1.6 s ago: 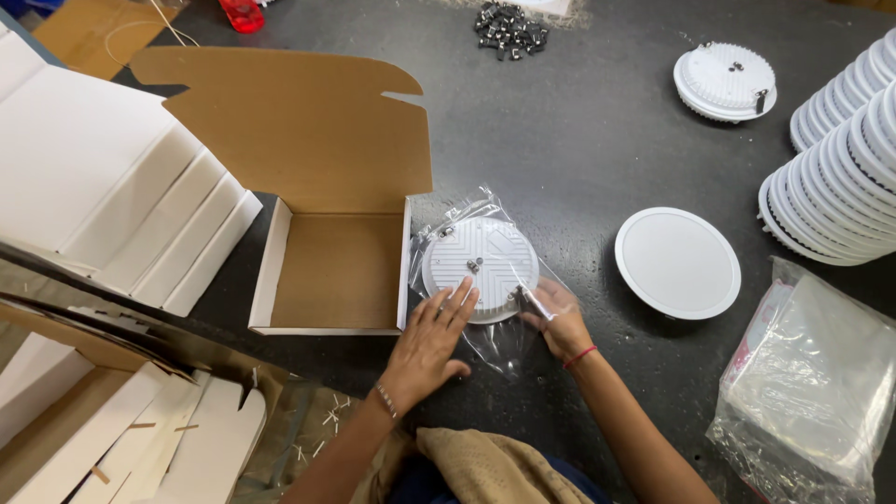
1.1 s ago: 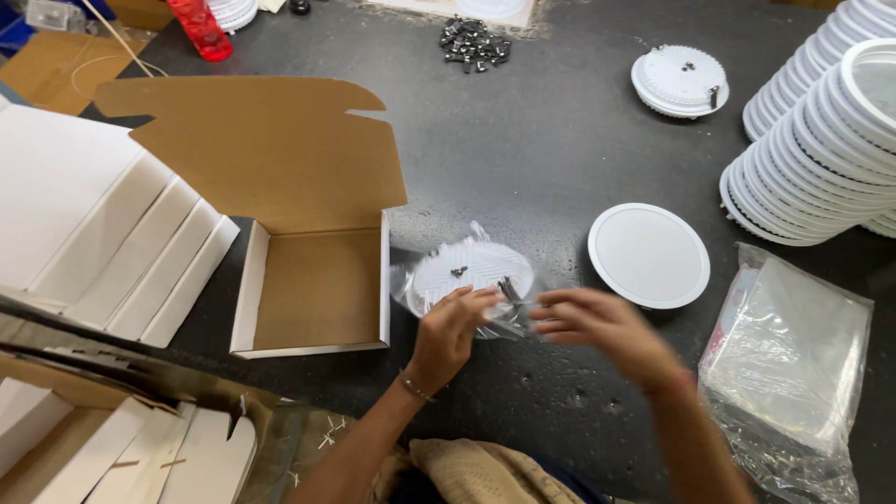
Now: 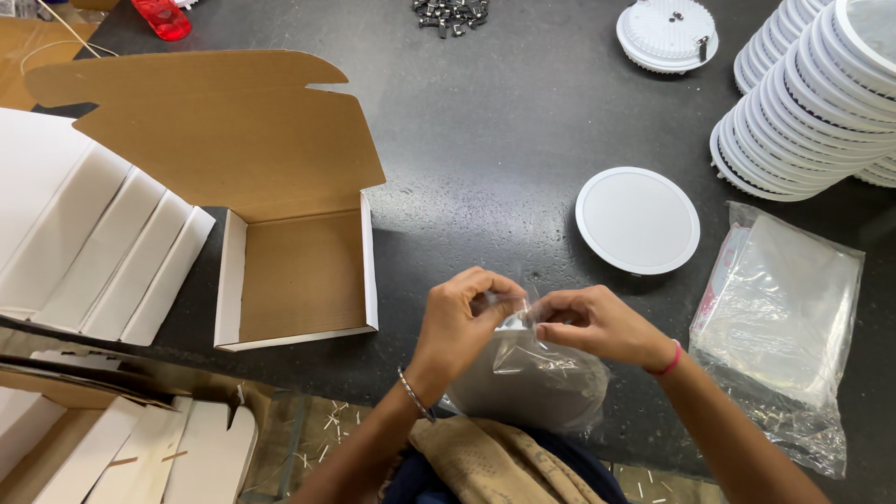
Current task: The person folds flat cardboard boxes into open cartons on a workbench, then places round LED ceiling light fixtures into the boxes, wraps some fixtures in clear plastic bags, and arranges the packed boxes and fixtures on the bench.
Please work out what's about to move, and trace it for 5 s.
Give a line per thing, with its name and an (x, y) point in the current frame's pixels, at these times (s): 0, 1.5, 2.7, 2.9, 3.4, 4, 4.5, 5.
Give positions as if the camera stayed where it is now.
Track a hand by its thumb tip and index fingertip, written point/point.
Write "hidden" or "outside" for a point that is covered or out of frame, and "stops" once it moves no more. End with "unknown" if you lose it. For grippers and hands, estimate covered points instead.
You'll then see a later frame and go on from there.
round white LED fixture in clear plastic bag: (526, 378) (534, 382) (306, 261) stops
left hand: (519, 305)/(519, 297) (504, 336)/(534, 321) (275, 350)/(276, 332) (337, 325)/(340, 309) (532, 252)/(530, 235) (558, 234)/(560, 226) (570, 234)/(566, 220) (538, 247)/(528, 221)
right hand: (540, 333)/(530, 325) (550, 324)/(539, 330) (366, 311)/(357, 299) (446, 341)/(444, 331) (626, 330)/(616, 317) (573, 227)/(573, 192) (670, 228)/(699, 212) (734, 447)/(721, 410)

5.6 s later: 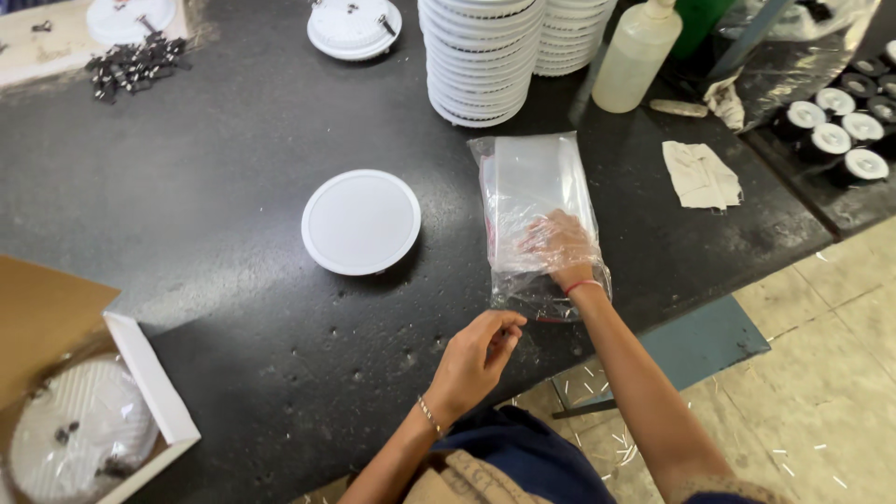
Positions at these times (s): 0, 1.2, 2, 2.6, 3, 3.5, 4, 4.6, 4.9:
clear plastic bag: hidden hidden hidden (559, 301) (785, 318) (639, 369) (424, 339) (308, 331) (278, 363)
left hand: (513, 341)/(520, 322) (533, 270)/(532, 264) (550, 307)/(560, 272) (563, 282)/(546, 249) (548, 266)/(541, 240) (542, 310)/(522, 239) (357, 295)/(347, 282) (271, 311)/(265, 313) (226, 337)/(186, 325)
right hand: (528, 245)/(533, 236) (569, 285)/(569, 279) (573, 285)/(576, 280) (584, 355)/(582, 352) (805, 326)/(807, 309) (603, 286)/(596, 286) (421, 293)/(395, 249) (286, 426)/(291, 365) (315, 316)/(306, 305)

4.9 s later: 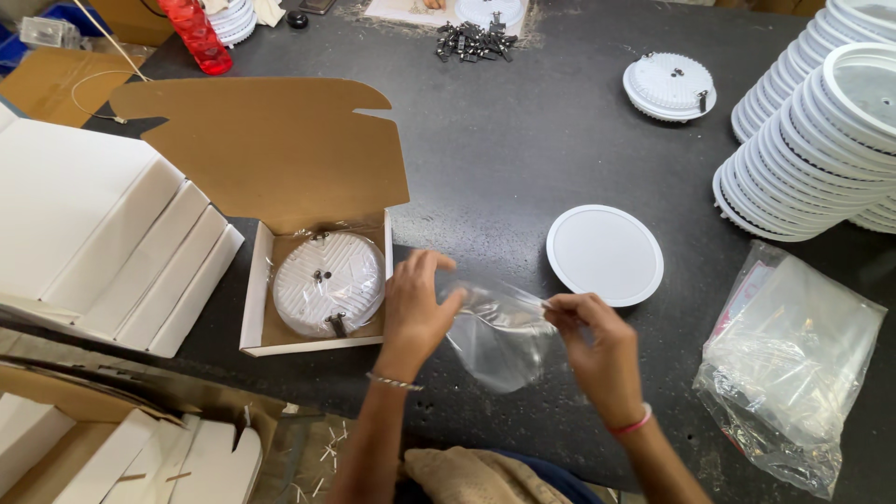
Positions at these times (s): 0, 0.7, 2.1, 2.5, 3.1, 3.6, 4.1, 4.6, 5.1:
round white LED fixture: (605, 255) (605, 255) (605, 255) (605, 255) (605, 255) (605, 255) (665, 236) (605, 385) (541, 363)
clear plastic bag: (497, 333) (513, 365) (519, 205) (533, 284) (470, 266) (462, 279) (465, 287) (476, 302) (465, 300)
left hand: (468, 286)/(451, 261) (466, 284)/(466, 281) (456, 280)/(475, 241) (492, 352)/(526, 302) (481, 341)/(504, 317) (483, 339)/(504, 308) (506, 330)/(525, 298) (531, 359)/(553, 311) (528, 370)/(549, 322)
right hand: (549, 317)/(548, 303) (593, 291)/(588, 288) (560, 282)/(552, 262) (510, 343)/(510, 311) (458, 281)/(458, 235) (567, 309)/(570, 289) (701, 243)/(696, 243) (678, 378)/(656, 374) (602, 364)/(587, 355)

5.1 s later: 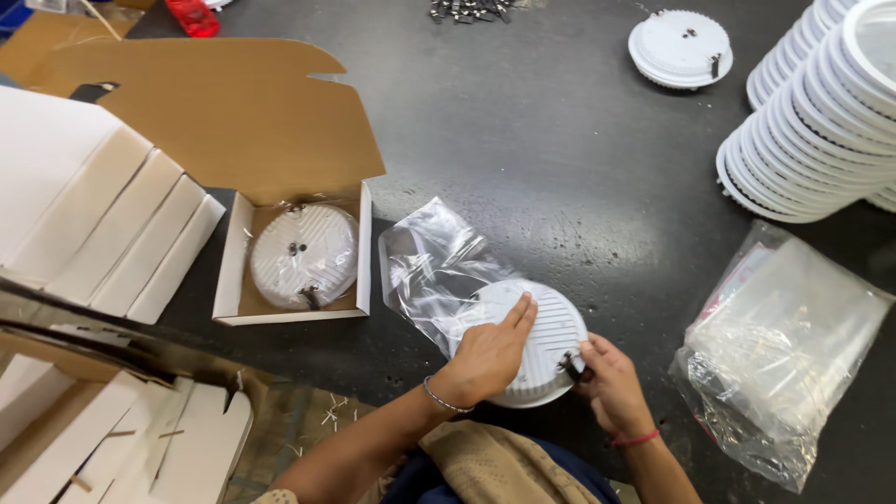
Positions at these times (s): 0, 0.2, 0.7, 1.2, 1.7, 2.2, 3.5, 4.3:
round white LED fixture: (522, 342) (537, 333) (531, 318) (481, 276) (466, 267) (473, 267) (504, 374) (526, 389)
clear plastic bag: (445, 276) (461, 279) (483, 284) (464, 275) (475, 282) (476, 280) (509, 360) (528, 378)
left hand: (506, 349)/(530, 301) (522, 351)/(551, 303) (524, 334)/(560, 288) (505, 362)/(548, 322) (451, 366)/(461, 288) (465, 343)/(473, 322) (496, 312)/(493, 307) (535, 340)/(515, 308)
right hand: (586, 345)/(572, 335) (603, 344)/(589, 332) (590, 338)/(581, 323) (541, 293)/(531, 280) (525, 288)/(521, 276) (532, 290)/(525, 281) (542, 330)/(518, 318) (533, 324)/(523, 331)

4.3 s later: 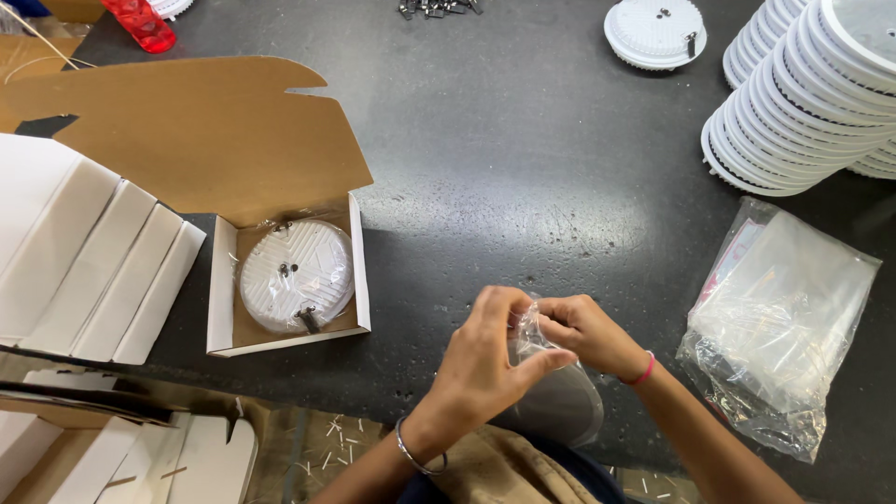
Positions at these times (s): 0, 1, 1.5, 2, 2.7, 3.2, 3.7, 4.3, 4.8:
round white LED fixture: (543, 392) (523, 385) (535, 386) (525, 323) (439, 263) (437, 263) (435, 263) (425, 198) (425, 198)
clear plastic bag: (540, 378) (523, 380) (535, 379) (525, 322) (437, 259) (434, 259) (432, 259) (420, 202) (420, 202)
round white LED fixture: (655, 27) (655, 27) (655, 27) (655, 27) (655, 27) (657, 48) (653, 65) (552, 260) (563, 330)
round white LED fixture: (652, 56) (652, 56) (652, 56) (652, 56) (652, 56) (653, 58) (649, 73) (537, 289) (524, 311)
left hand: (547, 341)/(522, 311) (510, 336)/(526, 327) (503, 336)/(510, 323) (472, 306)/(453, 269) (457, 326)/(446, 293) unknown
right hand: (538, 321)/(528, 328) (542, 318)/(540, 339) (535, 328)/(528, 331) (559, 272)/(552, 275) (565, 160)/(558, 163) (662, 62)/(682, 60) (657, 71)/(660, 53) (608, 292)/(600, 277) (632, 338)/(616, 336)

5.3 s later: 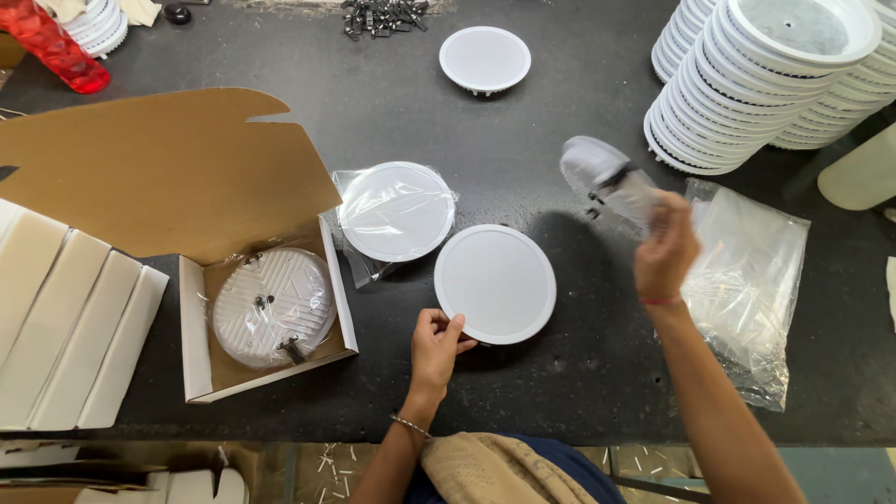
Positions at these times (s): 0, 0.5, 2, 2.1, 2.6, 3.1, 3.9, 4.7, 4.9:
round white LED fixture: (613, 189) (600, 219) stops
round white LED fixture: (494, 283) (479, 295) stops
clear plastic bag: hidden hidden hidden hidden hidden hidden (714, 335) (618, 382) (561, 355)
left hand: (459, 316)/(453, 318) (414, 304)/(429, 307) (529, 209)/(531, 222) (531, 223)/(531, 223) (535, 226)/(531, 217) (548, 182)/(548, 154) (646, 317)/(651, 295) (579, 330)/(575, 318) (523, 313)/(520, 308)
right hand: (661, 214)/(653, 206) (533, 324)/(524, 300) (552, 267)/(546, 229) (551, 254)/(548, 216) (602, 203)/(644, 189) (625, 366)/(615, 362) (708, 338)/(694, 342) (665, 296)/(655, 281) (628, 284)/(620, 252)

